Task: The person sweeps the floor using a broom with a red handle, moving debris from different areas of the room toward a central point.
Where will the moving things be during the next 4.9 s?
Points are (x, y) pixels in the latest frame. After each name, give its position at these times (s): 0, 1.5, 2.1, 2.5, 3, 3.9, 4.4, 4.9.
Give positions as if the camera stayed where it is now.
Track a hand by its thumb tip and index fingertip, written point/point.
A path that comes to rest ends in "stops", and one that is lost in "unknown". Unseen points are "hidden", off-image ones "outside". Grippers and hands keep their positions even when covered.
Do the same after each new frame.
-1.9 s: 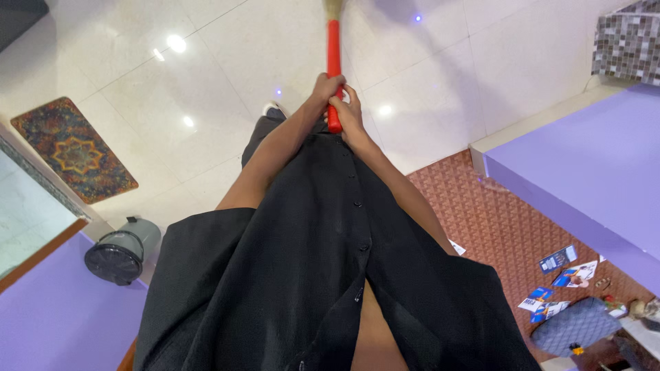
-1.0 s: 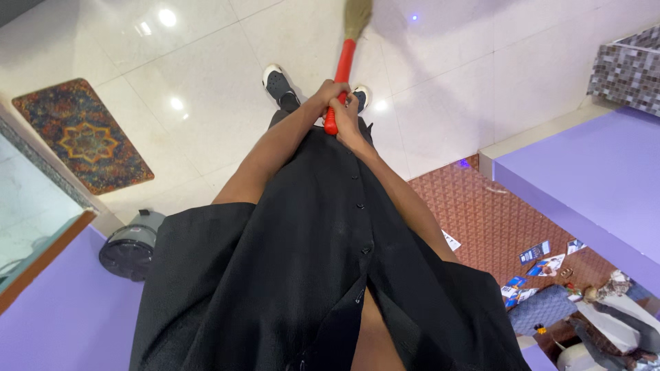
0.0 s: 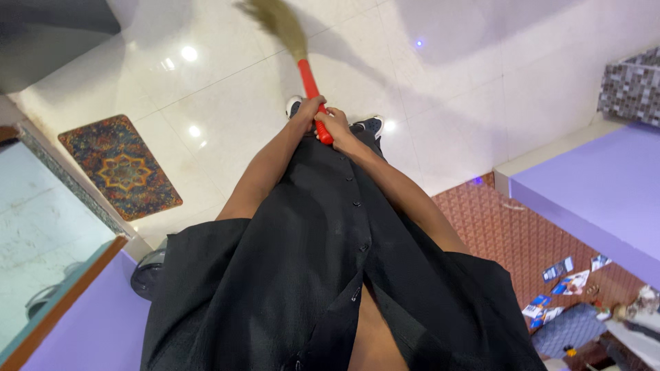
grass broom with red handle: (303, 64) outside outside outside outside outside outside outside
left hand: (326, 97)/(326, 105) (340, 33)/(338, 40) outside outside outside outside outside outside
right hand: (317, 116)/(323, 109) (323, 38)/(327, 37) (295, 3)/outside outside/(291, 4) outside outside outside outside

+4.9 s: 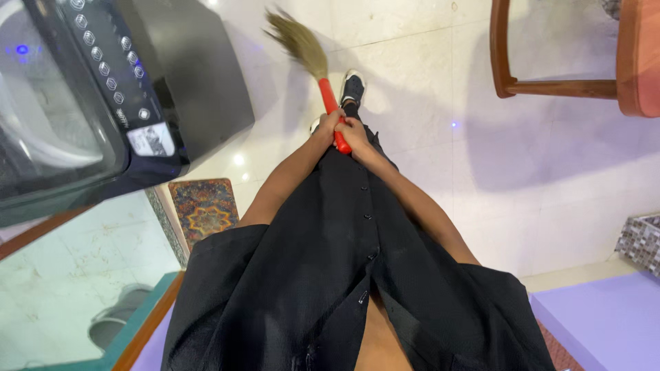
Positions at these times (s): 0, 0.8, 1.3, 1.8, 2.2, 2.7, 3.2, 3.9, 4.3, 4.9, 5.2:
grass broom with red handle: (323, 82) (326, 6) (368, 7) outside outside outside outside outside outside outside outside
left hand: (343, 111)/(342, 116) (348, 57)/(347, 62) (375, 50)/(373, 59) (376, 22)/(373, 26) (329, 12)/(328, 20) outside outside outside outside outside outside
right hand: (338, 127)/(338, 122) (348, 73)/(348, 63) (365, 57)/(364, 61) (372, 38)/(369, 28) (327, 22)/(331, 20) outside outside outside outside outside outside

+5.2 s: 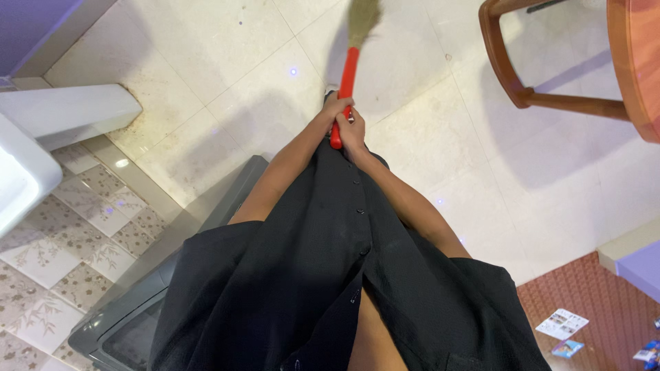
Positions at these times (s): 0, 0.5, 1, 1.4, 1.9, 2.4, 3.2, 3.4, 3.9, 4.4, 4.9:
grass broom with red handle: (353, 55) (268, 73) (319, 32) outside (159, 14) outside outside outside outside outside outside
left hand: (352, 102)/(350, 97) (303, 98)/(297, 104) (332, 78)/(327, 75) (283, 48)/(272, 47) (209, 34)/(208, 46) (245, 26)/(248, 29) outside/(213, 10) outside outside outside outside
right hand: (339, 113)/(338, 109) (307, 111)/(305, 108) (324, 90)/(327, 85) (277, 64)/(279, 52) (200, 39)/(203, 44) (225, 35)/(236, 38) (206, 16)/(207, 16) (228, 2)/(231, 6) outside outside outside

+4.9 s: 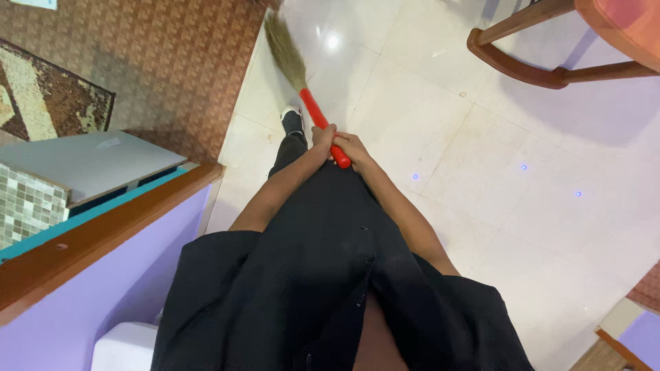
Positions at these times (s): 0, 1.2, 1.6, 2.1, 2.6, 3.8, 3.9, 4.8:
grass broom with red handle: (304, 92) (273, 31) (313, 34) (313, 68) (277, 145) (257, 3) (261, 27) (310, 11)
left hand: (333, 126)/(322, 127) (293, 76)/(290, 85) (306, 83)/(303, 82) (297, 113)/(291, 108) (237, 146)/(244, 139) (217, 32)/(225, 19) (219, 44)/(228, 36) (277, 54)/(276, 41)
right hand: (334, 139)/(328, 137) (282, 76)/(278, 80) (289, 84)/(297, 84) (273, 114)/(288, 111) (208, 123)/(225, 131) outside/(196, 4) (179, 4)/(200, 14) (249, 44)/(264, 40)

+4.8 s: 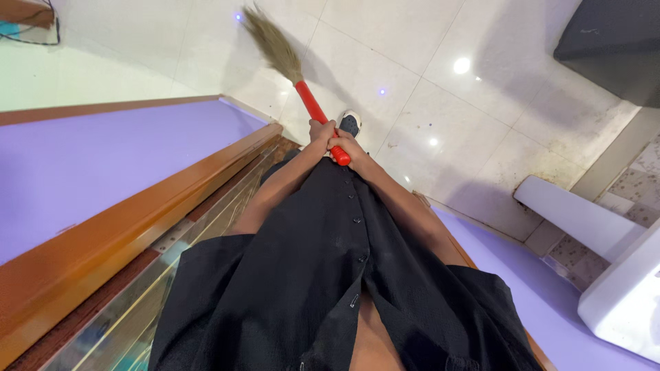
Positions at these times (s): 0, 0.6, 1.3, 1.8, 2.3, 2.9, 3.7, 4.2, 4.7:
grass broom with red handle: (300, 86) (372, 64) outside outside outside outside outside outside outside
left hand: (333, 122)/(320, 123) (376, 110)/(367, 111) (338, 31)/(326, 38) (346, 16)/(335, 18) outside outside outside outside outside
right hand: (330, 145)/(325, 132) (359, 122)/(359, 114) (337, 51)/(332, 44) (330, 22)/(329, 18) outside outside outside outside outside

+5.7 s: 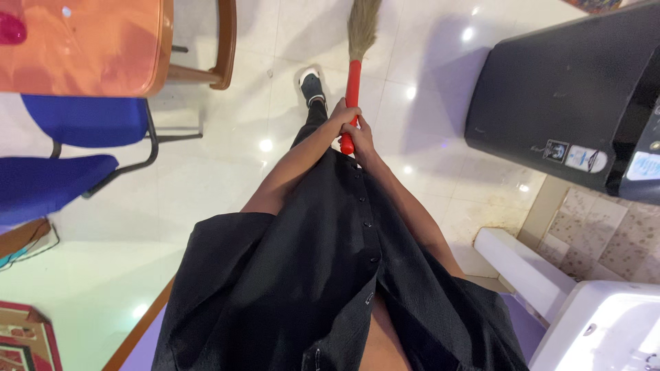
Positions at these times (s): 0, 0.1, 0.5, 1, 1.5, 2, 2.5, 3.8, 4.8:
grass broom with red handle: (355, 65) (352, 51) (279, 12) outside outside outside outside outside outside
left hand: (359, 108)/(352, 103) (359, 98)/(353, 95) (312, 44)/(303, 45) outside outside outside outside outside outside
right hand: (343, 128)/(348, 112) (342, 113)/(346, 100) (305, 63)/(301, 59) outside outside outside outside outside outside

